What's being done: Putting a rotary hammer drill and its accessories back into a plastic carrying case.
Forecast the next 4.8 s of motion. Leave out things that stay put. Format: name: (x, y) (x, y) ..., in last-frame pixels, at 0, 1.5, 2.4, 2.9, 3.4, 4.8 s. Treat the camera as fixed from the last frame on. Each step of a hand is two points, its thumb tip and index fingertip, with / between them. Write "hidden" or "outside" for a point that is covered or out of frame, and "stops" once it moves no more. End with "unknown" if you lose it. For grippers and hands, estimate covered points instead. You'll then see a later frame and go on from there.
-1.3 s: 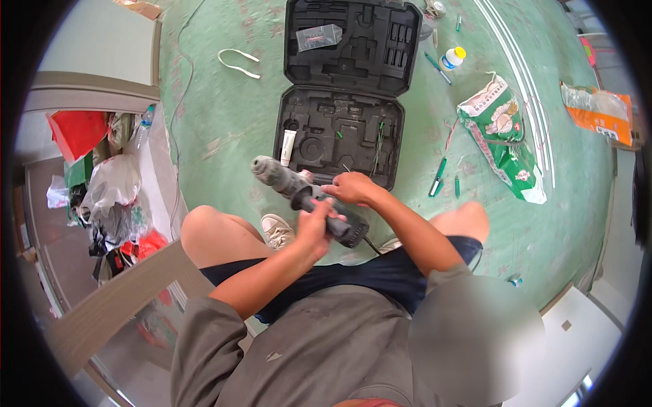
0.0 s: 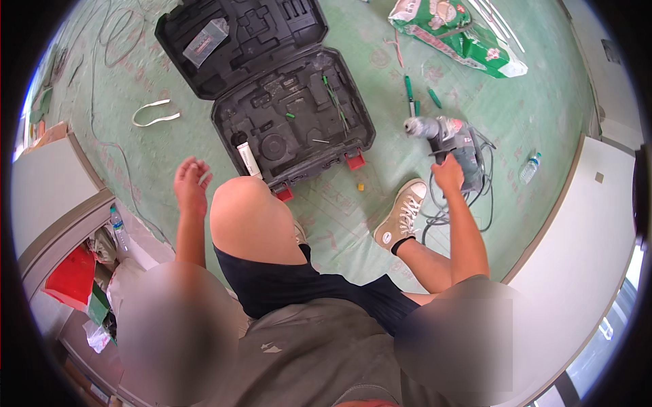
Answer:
black plastic carrying case: (269, 77) (273, 90) (221, 107) (149, 108) (243, 90) (288, 66)
white grease tube: (249, 161) (249, 161) (367, 174) hidden hidden (351, 206)
grey power cord: (479, 198) (465, 205) stops
left hand: (195, 164)/(196, 158) (211, 116)/(219, 118) (162, 153)/(175, 146) (87, 126)/(98, 114) outside (204, 150)/(191, 144)
right hand: (436, 165)/(445, 162) (284, 201)/(284, 177) (364, 177)/(370, 175) (347, 185)/(355, 168) (310, 103)/(283, 91) (366, 100)/(354, 100)

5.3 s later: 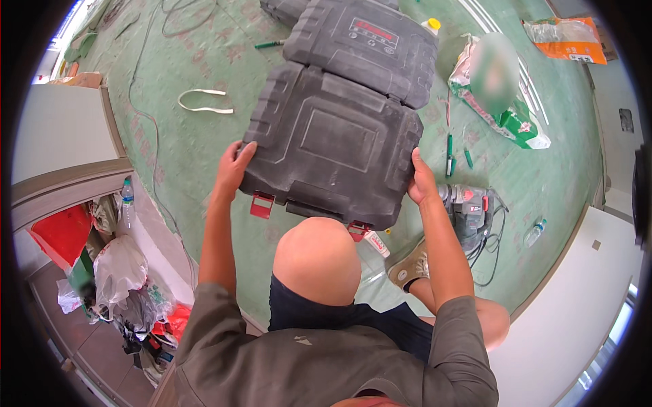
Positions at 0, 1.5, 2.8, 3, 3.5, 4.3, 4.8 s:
black plastic carrying case: (348, 97) (328, 92) (306, 62) (330, 75) (337, 93) (347, 96) (347, 96)
left hand: (252, 144)/(251, 145) (288, 133)/(290, 125) (221, 84)/(222, 63) (262, 92)/(262, 69) (272, 92)/(275, 79) (273, 122)/(267, 112) (290, 119)/(296, 112)
right hand: (413, 147)/(398, 148) (378, 146)/(383, 122) (305, 237)/(287, 213) (346, 208)/(341, 188) (371, 209)/(371, 209) (428, 225)/(442, 219) (440, 233)/(443, 227)

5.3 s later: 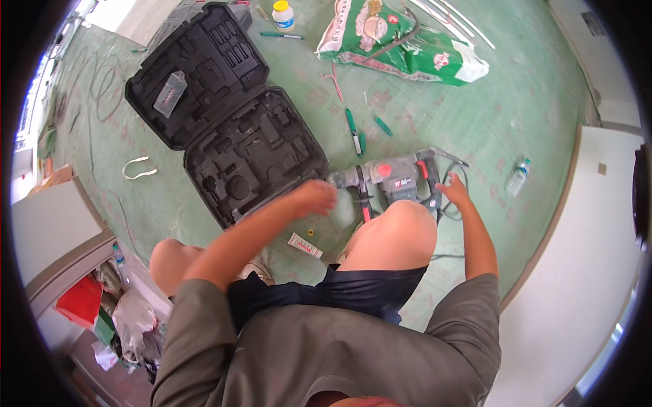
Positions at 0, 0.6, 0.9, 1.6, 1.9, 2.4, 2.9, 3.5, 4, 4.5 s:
rotary hammer drill: (399, 180) (402, 180) (415, 161) (248, 136) (248, 141) (241, 142) stops
grey power cord: (453, 198) (388, 217) (412, 221) (422, 199) (417, 202) (400, 213) (343, 225) (291, 209) (318, 204) (334, 172)
left hand: (331, 193)/(333, 193) (381, 212)/(374, 207) (377, 195)/(371, 195) (230, 175)/(226, 184) (233, 202)/(232, 198) (251, 203)/(257, 196) (260, 214)/(263, 207) (234, 234)/(231, 229) (234, 215)/(238, 210) (239, 217)/(238, 200)
right hand: (434, 184)/(445, 170) (444, 191)/(448, 185) (454, 173)/(457, 167) (284, 124)/(289, 108) (310, 149)/(315, 133) (392, 224)/(397, 223) (390, 235)/(397, 234) (329, 209)/(339, 201) (376, 209)/(384, 209) (357, 183)/(355, 188)

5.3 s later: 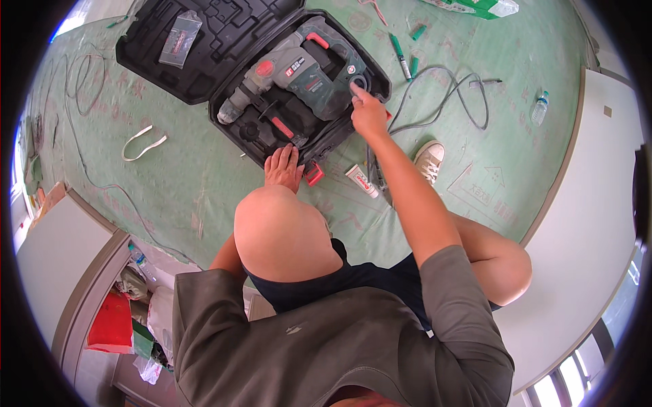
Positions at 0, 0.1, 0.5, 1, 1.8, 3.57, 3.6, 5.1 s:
grey power cord: (407, 117) (403, 118) (403, 117) (395, 123) (392, 125) (359, 148) stops
right hand: (354, 98)/(351, 85) (350, 100)/(347, 88) (366, 97)/(364, 99) (358, 98)/(353, 110) (350, 159)/(352, 164) (330, 172)/(334, 167) (330, 172)/(335, 167) (316, 168)/(322, 166)

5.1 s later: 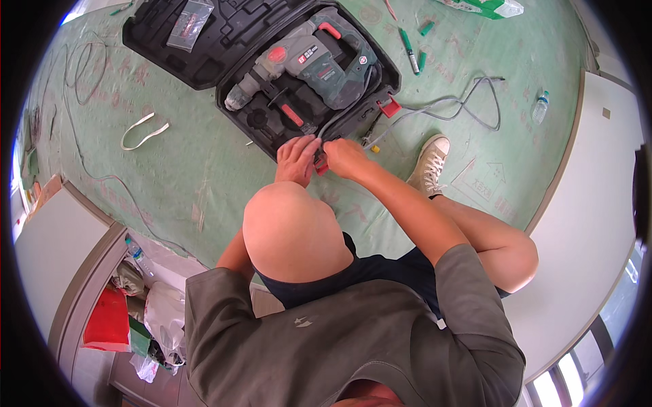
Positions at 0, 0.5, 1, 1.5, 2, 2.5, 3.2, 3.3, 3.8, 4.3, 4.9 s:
grey power cord: (377, 137) (364, 146) (323, 125) (377, 124) (373, 105) (357, 111) (351, 112) (352, 112) (367, 104) (369, 118) (348, 112)
left hand: (312, 157)/(314, 138) (314, 154)/(318, 143) (285, 148)/(286, 133) (291, 154)/(295, 135) (312, 156)/(296, 131) (312, 159)/(297, 134) (313, 158)/(298, 134) (314, 158)/(299, 134) (314, 157)/(299, 133) (315, 156)/(298, 129) (306, 153)/(310, 135)
right hand: (325, 157)/(332, 155) (384, 147)/(389, 147) (332, 130)/(336, 130) (419, 120)/(425, 122) (382, 83)/(375, 81) (369, 76)/(364, 88) (365, 77)/(363, 91) (365, 78)/(365, 93) (377, 152)/(385, 152) (376, 169)/(380, 157) (330, 164)/(336, 157)

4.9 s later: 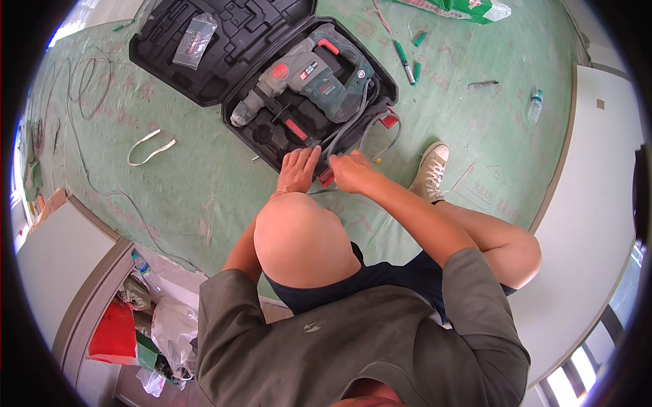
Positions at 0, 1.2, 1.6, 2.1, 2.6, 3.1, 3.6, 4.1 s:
grey power cord: (348, 125) (340, 130) (335, 166) (326, 154) (335, 160) (349, 145) (336, 131) (362, 130)
left hand: (310, 167)/(314, 149) (310, 157)/(309, 154) (311, 154)/(306, 155) (307, 178)/(308, 168) (307, 172)/(299, 172) (309, 174)/(304, 169) (307, 167)/(307, 154) (306, 167)/(315, 149)
right hand: (334, 176)/(339, 169) (325, 177)/(319, 161) (365, 188)/(363, 181) (334, 187)/(332, 185) (369, 163)/(365, 163) (387, 152)/(375, 150) (337, 141)/(328, 151) (402, 128)/(398, 134)

